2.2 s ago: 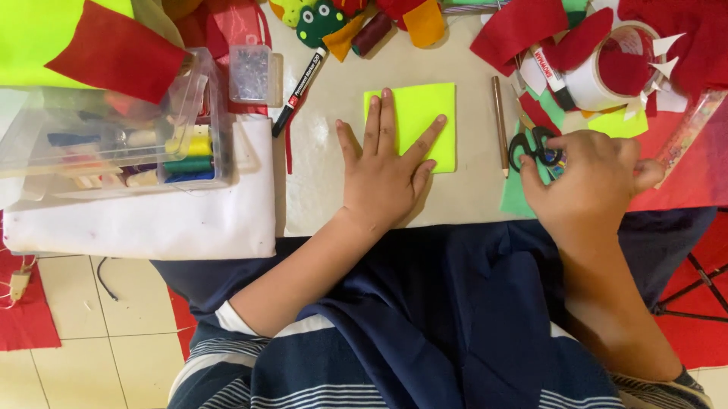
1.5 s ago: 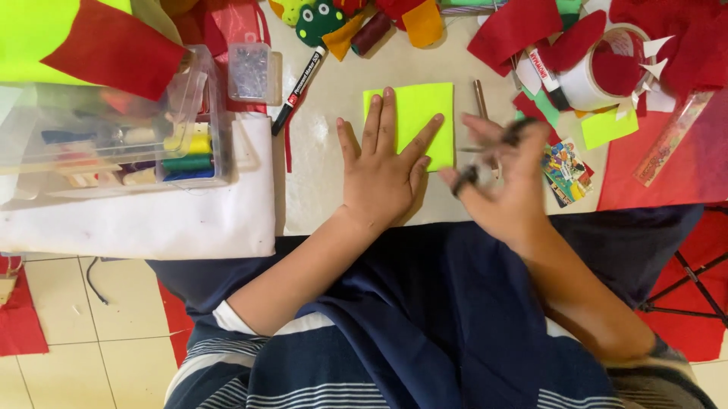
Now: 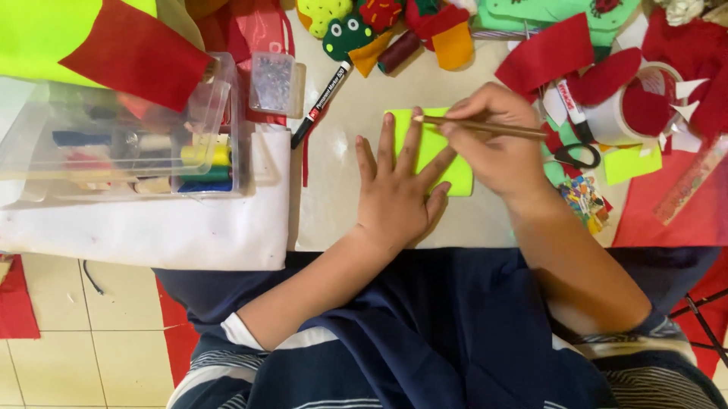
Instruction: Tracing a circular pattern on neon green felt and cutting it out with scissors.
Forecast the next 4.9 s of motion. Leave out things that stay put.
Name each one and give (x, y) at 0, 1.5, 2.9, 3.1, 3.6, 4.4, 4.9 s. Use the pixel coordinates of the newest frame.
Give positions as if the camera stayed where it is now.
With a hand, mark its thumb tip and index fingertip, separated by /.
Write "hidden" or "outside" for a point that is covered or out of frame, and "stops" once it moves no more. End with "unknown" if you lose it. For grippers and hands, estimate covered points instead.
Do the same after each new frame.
folded neon green felt square: (430, 152) (429, 151) (438, 147) (438, 147) (435, 146) (437, 146) (435, 136)
brown pencil: (480, 126) (446, 105) (554, 99) stops
purple striped pen: (498, 34) (498, 34) (481, 46) (559, 14) (689, 26) (616, 305) (540, 162)
red felt rectangle: (545, 53) (545, 53) (545, 53) (524, 63) (535, 45) stops
left hand: (449, 184)/(454, 142) (451, 176)/(404, 122) (454, 182)/(463, 134) stops
right hand: (441, 123)/(450, 122) (423, 117)/(428, 112) (514, 49)/(511, 43) (561, 17)/(564, 7) outside (610, 205)/(578, 234) (566, 181)/(544, 200)

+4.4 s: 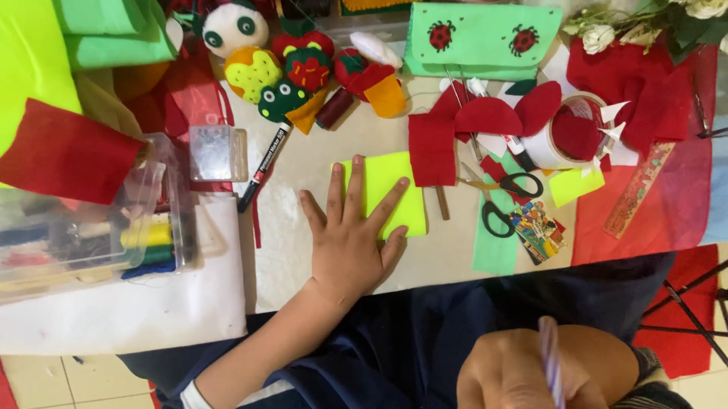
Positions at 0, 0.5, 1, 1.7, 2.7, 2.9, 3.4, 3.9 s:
purple striped pen: (552, 361) (470, 211) (558, 400) (494, 129) (394, 139) (394, 141) (386, 149) (389, 150)
purple pen cap: hidden hidden hidden (440, 103) (441, 85) stops
left hand: (406, 225)/(404, 178) (403, 230)/(401, 181) (402, 225)/(401, 178) (407, 227)/(384, 181) (425, 244)/(384, 179) (424, 245)/(394, 182) (420, 258)/(391, 187) (417, 265)/(407, 200)
right hand: (530, 262)/(504, 295) (496, 230)/(483, 245) outside (476, 124)/(477, 102) (374, 144)/(368, 142) (373, 144)/(367, 143) (370, 153)/(361, 151) (369, 154)/(366, 152)

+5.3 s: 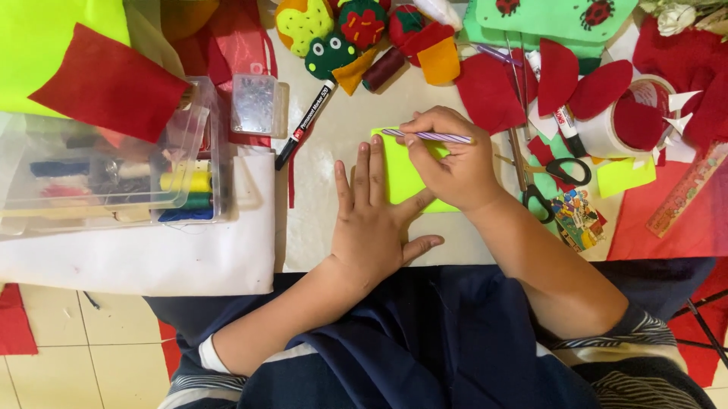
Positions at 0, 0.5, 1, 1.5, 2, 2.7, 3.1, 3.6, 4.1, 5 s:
purple striped pen: (429, 136) (445, 135) (506, 170) (522, 177) (529, 179) (496, 162) (494, 163) (494, 160) (494, 162) (516, 203)
left hand: (445, 239)/(443, 175) (445, 240)/(447, 176) (446, 209)/(447, 171) (441, 198)/(451, 157) (460, 197)/(441, 147) (460, 196)/(432, 142) stops
right hand: (409, 137)/(402, 130) (422, 132)/(417, 128) (476, 187)/(472, 192) (487, 190)/(482, 196) (488, 183)/(482, 179) (466, 155)/(461, 154) (465, 156)/(461, 155) (465, 155)/(460, 152) (465, 155)/(461, 155) (487, 193)/(480, 190)

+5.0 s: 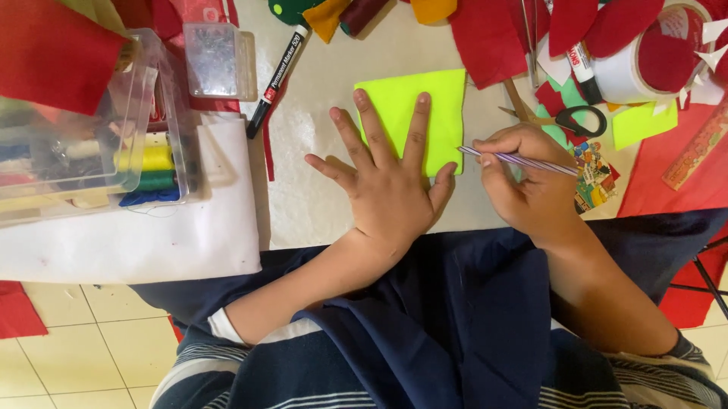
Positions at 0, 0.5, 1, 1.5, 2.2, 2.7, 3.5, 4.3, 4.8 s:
purple striped pen: (520, 161) (524, 180) (555, 136) (491, 67) (463, 65) (442, 58) (420, 52) (434, 60) (466, 69)
left hand: (458, 157)/(424, 96) (460, 157)/(424, 96) (458, 157)/(422, 96) (456, 156)/(404, 95) (456, 158)/(415, 102) stops
right hand: (487, 151)/(479, 148) (489, 170)/(484, 172) (510, 128)/(506, 121) (451, 75)/(452, 85) (437, 77)/(440, 90) (418, 72)/(417, 84) (385, 61)/(386, 75) (399, 66)/(402, 79) (428, 70)/(431, 84)

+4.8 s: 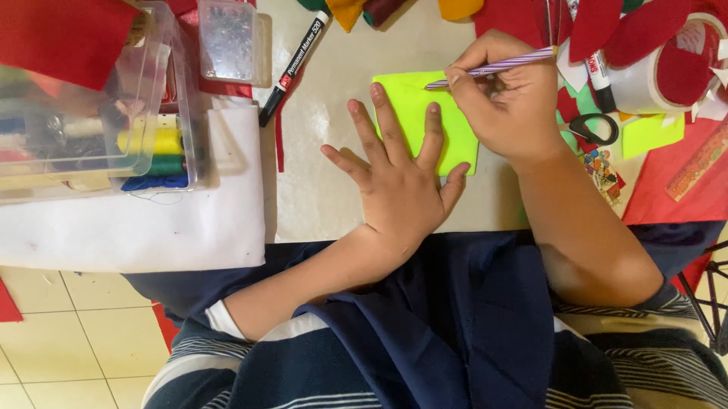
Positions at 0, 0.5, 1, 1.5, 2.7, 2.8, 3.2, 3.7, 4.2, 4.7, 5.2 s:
folded neon green felt square: (429, 124) (430, 122) (432, 122) (434, 121) (432, 121) (432, 120) (432, 121) (429, 121) (431, 125) (443, 133) (513, 191)
purple striped pen: (491, 68) (515, 89) (524, 127) (525, 161) (530, 197) (526, 192) (533, 207) (534, 102) (487, 74) (487, 74) hidden
left hand: (470, 159)/(433, 100) (472, 158)/(436, 101) (474, 158)/(449, 98) (476, 158)/(449, 96) (476, 158)/(448, 96) (475, 157)/(448, 95) (473, 158)/(449, 95) (472, 160)/(448, 96) (402, 153)/(352, 115) (433, 169)/(448, 111) (464, 243)/(507, 180)
right hand: (452, 67)/(454, 81) (475, 84)/(476, 96) (490, 114)/(486, 121) (498, 143)/(490, 148) (504, 176)/(498, 175) (504, 173)/(499, 175) (505, 184)/(501, 188) (528, 124)/(562, 122) (461, 137)/(446, 102) (448, 154)/(453, 113) (527, 221)/(559, 158)

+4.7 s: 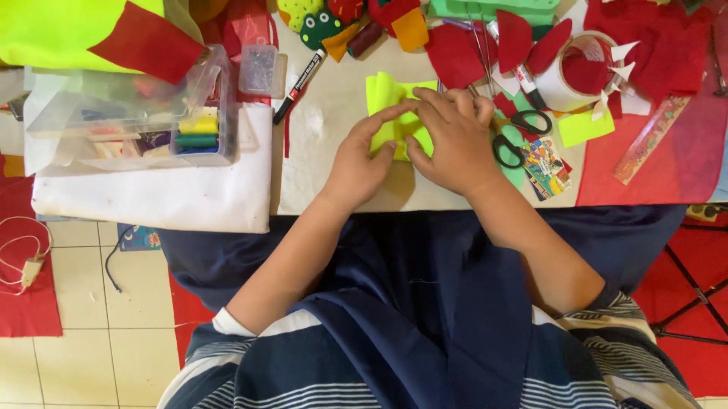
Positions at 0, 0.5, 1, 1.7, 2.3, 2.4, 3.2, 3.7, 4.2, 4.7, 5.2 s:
folded neon green felt square: (400, 116) (425, 122) (460, 216) (441, 350) (423, 364) (434, 375) outside (439, 406) outside outside (494, 397)
black-handled scissors: (510, 130) (510, 130) (518, 131) (532, 133) (613, 348) outside outside outside outside outside outside
left hand: (394, 141)/(399, 96) (396, 162)/(406, 99) (425, 254)/(451, 205) (397, 375)/(404, 338) (396, 392)/(380, 366) (403, 402)/(391, 380) outside outside outside outside outside
right hand: (410, 137)/(408, 103) (450, 157)/(458, 102) (470, 250)/(486, 174) (513, 151)/(534, 135) (627, 380)/(568, 314) outside/(515, 366) outside outside outside outside (540, 398)/outside

